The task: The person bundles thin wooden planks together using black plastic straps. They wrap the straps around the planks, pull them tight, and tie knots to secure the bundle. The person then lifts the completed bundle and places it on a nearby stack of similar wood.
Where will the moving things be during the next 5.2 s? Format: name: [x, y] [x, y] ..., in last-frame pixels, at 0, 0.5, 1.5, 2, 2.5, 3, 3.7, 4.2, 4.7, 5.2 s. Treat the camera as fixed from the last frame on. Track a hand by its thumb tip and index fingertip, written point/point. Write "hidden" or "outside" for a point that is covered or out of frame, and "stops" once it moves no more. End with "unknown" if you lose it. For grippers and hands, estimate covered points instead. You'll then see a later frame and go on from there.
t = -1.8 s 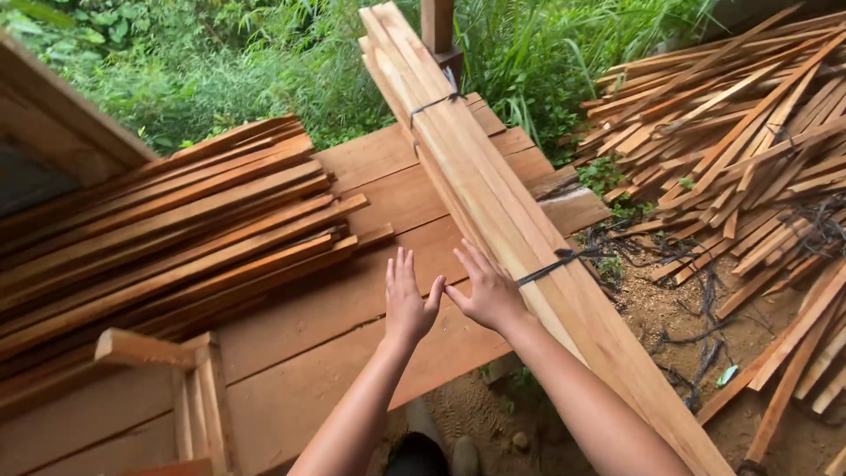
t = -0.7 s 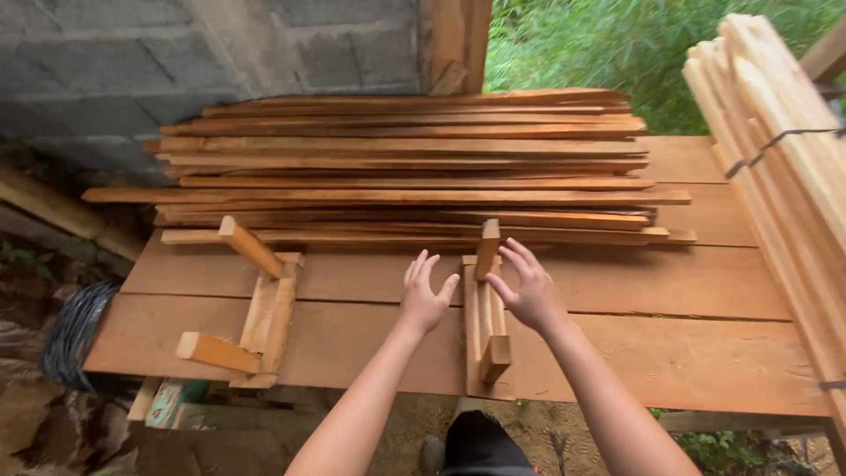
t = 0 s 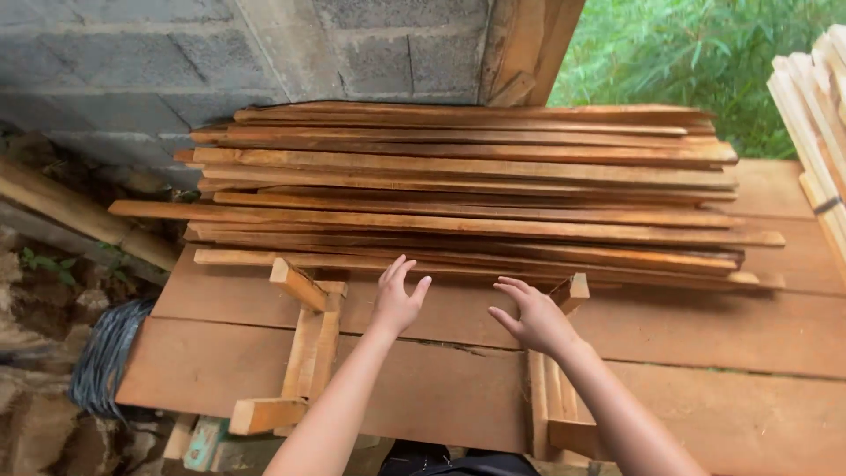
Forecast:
thin wooden plank with dark middle and orange ends: [449, 149] [449, 149] [449, 149] [449, 149] [449, 149] [449, 149] [463, 163] [419, 250] [431, 324] [435, 327]
pale yellow wooden plank: [456, 167] [456, 167] [456, 167] [452, 191] [452, 193] [454, 184] stops
tan wooden plank with pale end: [456, 180] [456, 180] [456, 180] [456, 180] [445, 195] stops
left hand: [427, 283]/[411, 264] [410, 275]/[401, 257] [393, 192]/[384, 171] [399, 178]/[394, 157] [388, 194]/[385, 180] [392, 149]/[383, 130] [380, 167]/[378, 152] [369, 252]/[358, 258] [369, 332]/[366, 322] [367, 327]/[369, 313]
right hand: [492, 312]/[498, 284] [455, 314]/[470, 293] [486, 198]/[501, 176] [496, 178]/[505, 156] [494, 197]/[496, 182] [492, 152]/[504, 127] [499, 168]/[507, 156] [477, 253]/[500, 257] [456, 340]/[472, 324] [456, 337]/[463, 317]

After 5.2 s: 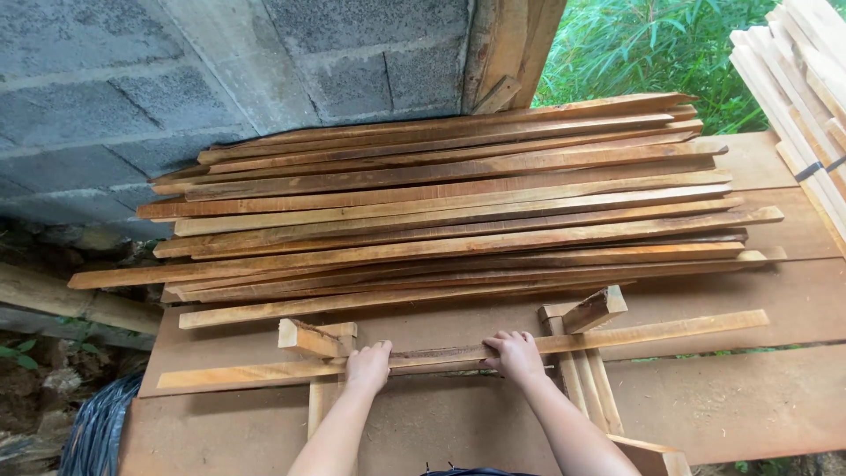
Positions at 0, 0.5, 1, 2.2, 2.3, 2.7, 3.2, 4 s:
thin wooden plank with dark middle and orange ends: [460, 356] [463, 378] [476, 433] [478, 439] [477, 442] [474, 439] [474, 442] [709, 375]
left hand: [387, 367]/[386, 351] [407, 392]/[399, 374] [412, 446]/[403, 428] [422, 440]/[407, 426] [427, 439]/[415, 422] [432, 445]/[425, 430] [432, 450]/[425, 436] [400, 268]/[386, 241]
right hand: [484, 362]/[487, 339] [481, 387]/[492, 364] [491, 441]/[500, 415] [492, 451]/[499, 424] [487, 450]/[491, 421] [489, 439]/[504, 420] [489, 448]/[506, 431] [478, 257]/[490, 226]

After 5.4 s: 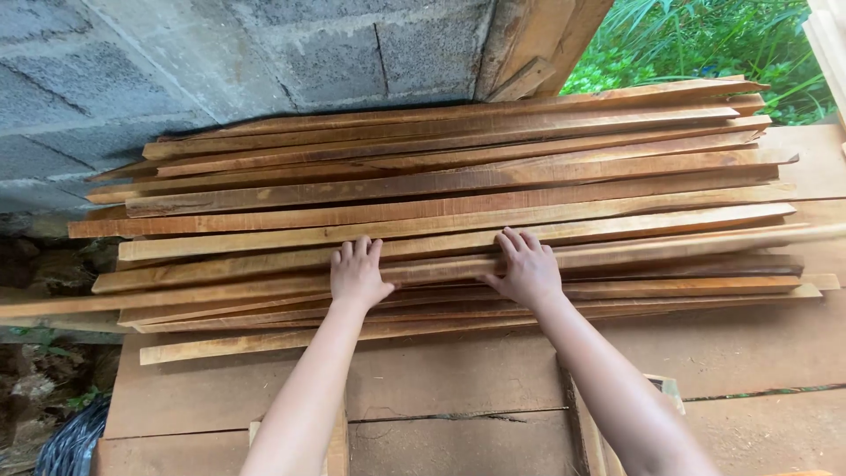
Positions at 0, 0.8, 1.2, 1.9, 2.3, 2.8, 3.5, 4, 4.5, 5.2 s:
pale yellow wooden plank: [452, 222] [452, 222] [452, 222] [452, 222] [452, 222] [450, 267] stops
tan wooden plank with pale end: [449, 242] [462, 278] [465, 312] [468, 274] [475, 299] stops
extra-long orange wooden plank: [443, 270] [448, 300] [451, 323] [445, 338] stops
shorter brown wooden plank: hidden [483, 236] [483, 236] [483, 236] [483, 236] [483, 236] [483, 236] [474, 230] [467, 252] [473, 343]
left hand: [395, 288]/[375, 240] [400, 309]/[384, 274] [404, 342]/[391, 305] [409, 294]/[381, 264] [398, 260]/[378, 229] [401, 259]/[379, 260] [392, 233]/[372, 197] [398, 245]/[391, 231] [423, 269]/[397, 253] [401, 351]/[393, 318]
right hand: [482, 281]/[502, 231] [485, 291]/[503, 257] [489, 334]/[505, 295] [492, 288]/[517, 259] [499, 244]/[523, 208] [503, 250]/[525, 243] [507, 217]/[516, 183] [497, 238]/[515, 217] [487, 265]/[514, 242] [519, 347]/[536, 313]

